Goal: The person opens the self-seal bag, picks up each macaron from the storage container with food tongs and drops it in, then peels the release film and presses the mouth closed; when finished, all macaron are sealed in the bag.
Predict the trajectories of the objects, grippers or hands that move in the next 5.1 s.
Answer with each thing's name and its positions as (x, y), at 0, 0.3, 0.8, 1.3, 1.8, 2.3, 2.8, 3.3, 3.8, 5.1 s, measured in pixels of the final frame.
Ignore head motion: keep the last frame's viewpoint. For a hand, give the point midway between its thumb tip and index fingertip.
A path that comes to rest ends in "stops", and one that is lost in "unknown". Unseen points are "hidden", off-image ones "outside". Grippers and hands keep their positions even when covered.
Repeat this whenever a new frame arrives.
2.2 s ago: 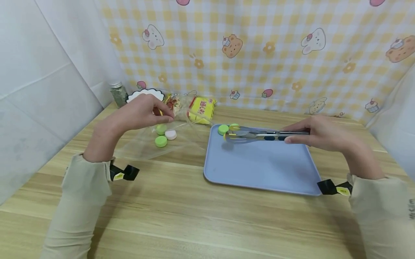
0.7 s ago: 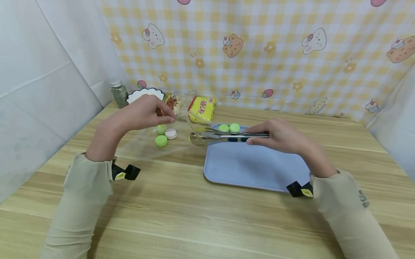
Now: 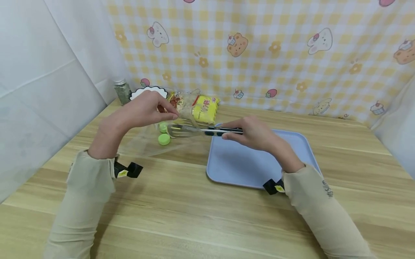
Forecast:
metal food tongs: (206, 131) (196, 133) (182, 133) (175, 134) (186, 135) (247, 141) (290, 134) (283, 128) (275, 130) (270, 132)
yellow macaron: (174, 129) hidden hidden hidden (149, 134) stops
right hand: (218, 133) (206, 136) (192, 141) (183, 135) (196, 139) (258, 144) (308, 135) (298, 132) (286, 133) (281, 136)

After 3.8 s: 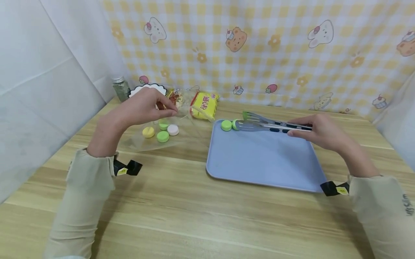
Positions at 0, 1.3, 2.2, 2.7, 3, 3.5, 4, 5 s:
metal food tongs: (275, 126) (270, 128) (274, 123) (277, 122) (264, 135) (244, 138) (234, 133) (241, 130)
green macaron: (236, 125) (239, 124) (242, 118) (235, 115) (225, 135) (207, 137) (198, 133) (204, 129)
right hand: (286, 129) (281, 132) (288, 128) (295, 128) (280, 138) (257, 141) (248, 137) (255, 132)

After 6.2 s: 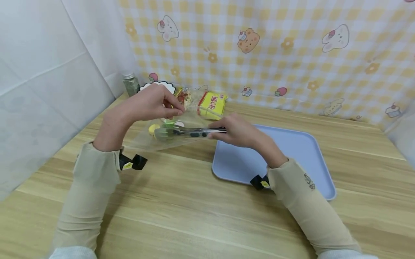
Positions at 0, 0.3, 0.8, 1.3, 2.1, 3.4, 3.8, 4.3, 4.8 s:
metal food tongs: (193, 132) (190, 134) (185, 135) (182, 134) (223, 137) (269, 130) (265, 132) (266, 131) (277, 121)
green macaron: (162, 132) (160, 136) (156, 137) (153, 137) stops
green macaron: (235, 126) (235, 126) (235, 126) (235, 126) (235, 126) (235, 126) (235, 126) (237, 124) (242, 112)
right hand: (205, 134) (201, 137) (199, 140) (191, 137) (235, 141) (280, 135) (276, 137) (277, 136) (292, 127)

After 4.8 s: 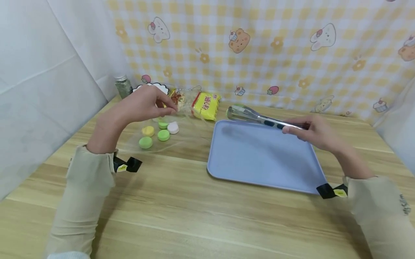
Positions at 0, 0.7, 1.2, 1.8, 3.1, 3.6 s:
metal food tongs: (268, 121) (266, 133) (249, 137) (242, 137) (192, 142) (195, 143)
green macaron: (233, 112) (228, 129) (212, 134) (206, 133) (162, 144) (160, 146)
right hand: (282, 127) (283, 136) (265, 140) (256, 140) (202, 144) (205, 144)

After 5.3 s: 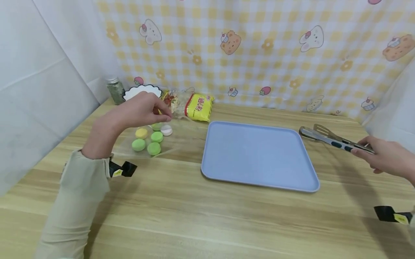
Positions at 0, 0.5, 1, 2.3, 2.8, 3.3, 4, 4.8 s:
clear self-seal bag: (164, 136) (164, 136) (164, 136) (169, 140) (166, 137) (165, 138) (167, 137) (168, 126)
pink macaron: (167, 130) (167, 130) (167, 130) (167, 130) (167, 130) (167, 130) (167, 130) (180, 141)
green macaron: (138, 145) (138, 145) (138, 145) (138, 145) (138, 145) (138, 145) (138, 145) (147, 151)
green macaron: (157, 137) (157, 137) (157, 137) (157, 137) (157, 137) (157, 137) (157, 137) (168, 145)
green macaron: (156, 126) (156, 126) (156, 126) (156, 126) (156, 126) (156, 126) (156, 126) (176, 138)
left hand: (166, 120) (167, 121) (163, 118) (179, 133) (175, 165) (181, 161) (176, 161) (135, 117)

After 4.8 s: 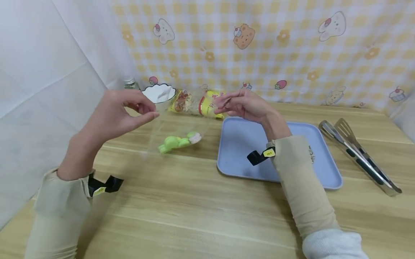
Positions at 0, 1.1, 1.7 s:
clear self-seal bag: (184, 124) (181, 108) (185, 118)
yellow macaron: hidden (186, 151) (186, 162)
pink macaron: (195, 138) (205, 145) (205, 156)
green macaron: (164, 148) (170, 150) (170, 158)
green macaron: (172, 142) (178, 143) (182, 152)
green macaron: (184, 142) (193, 144) (194, 155)
green macaron: (191, 135) (206, 152) (208, 164)
left hand: (152, 115) (122, 89) (136, 94)
right hand: (218, 103) (225, 81) (223, 86)

